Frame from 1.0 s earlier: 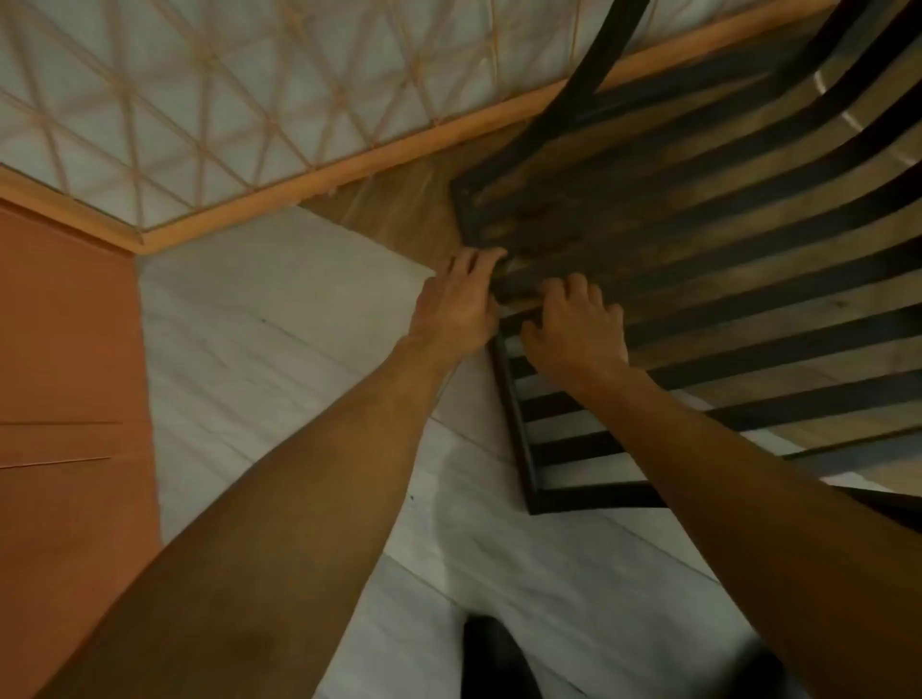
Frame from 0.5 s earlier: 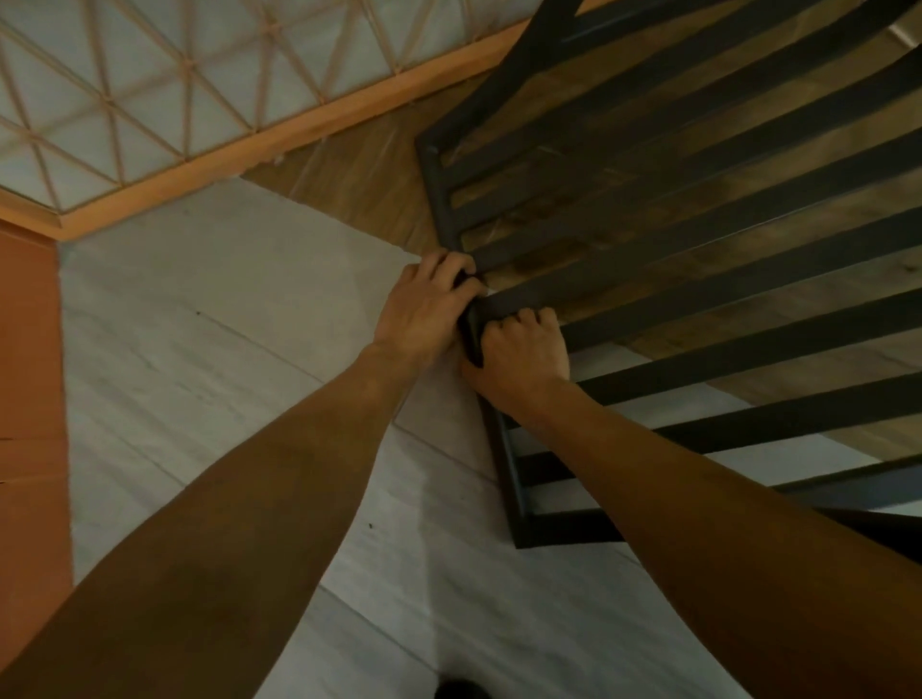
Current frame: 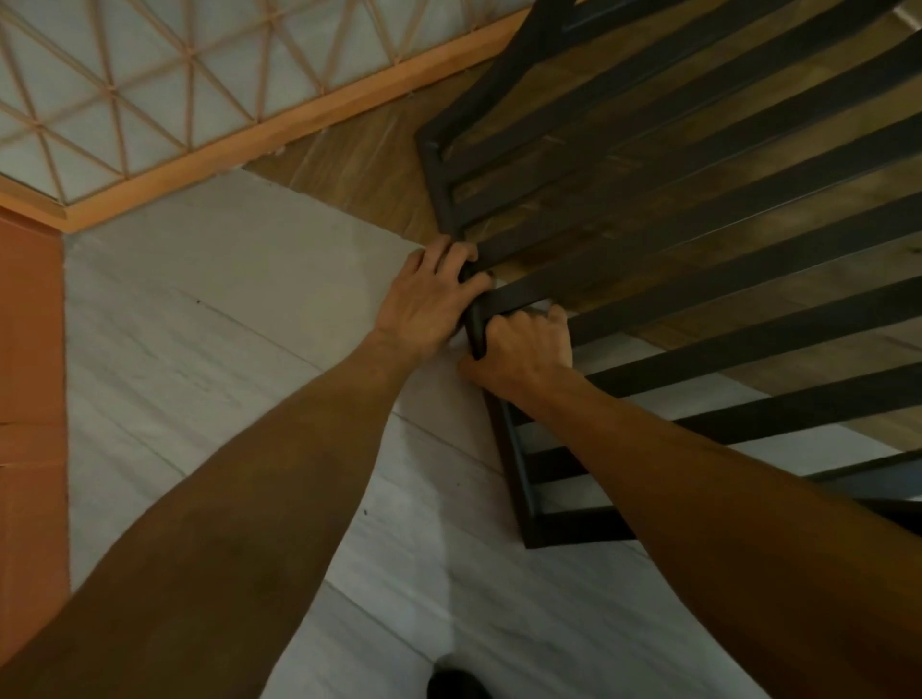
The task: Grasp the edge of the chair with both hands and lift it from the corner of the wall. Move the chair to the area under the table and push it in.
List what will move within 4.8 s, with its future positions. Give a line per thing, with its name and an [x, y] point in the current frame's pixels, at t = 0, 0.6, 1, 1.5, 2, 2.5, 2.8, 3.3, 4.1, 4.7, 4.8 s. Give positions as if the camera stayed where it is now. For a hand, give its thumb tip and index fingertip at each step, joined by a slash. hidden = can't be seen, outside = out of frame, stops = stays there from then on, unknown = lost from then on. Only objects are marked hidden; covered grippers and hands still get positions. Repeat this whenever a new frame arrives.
black slatted chair: [720, 238] [818, 180] outside hidden hidden hidden hidden hidden hidden hidden hidden
left hand: [464, 306]/[479, 279] [453, 271]/[475, 240] [459, 194]/[485, 164] outside unknown
right hand: [471, 349]/[491, 346] [455, 318]/[504, 333] [467, 266]/[530, 291] [565, 98]/[672, 134] unknown

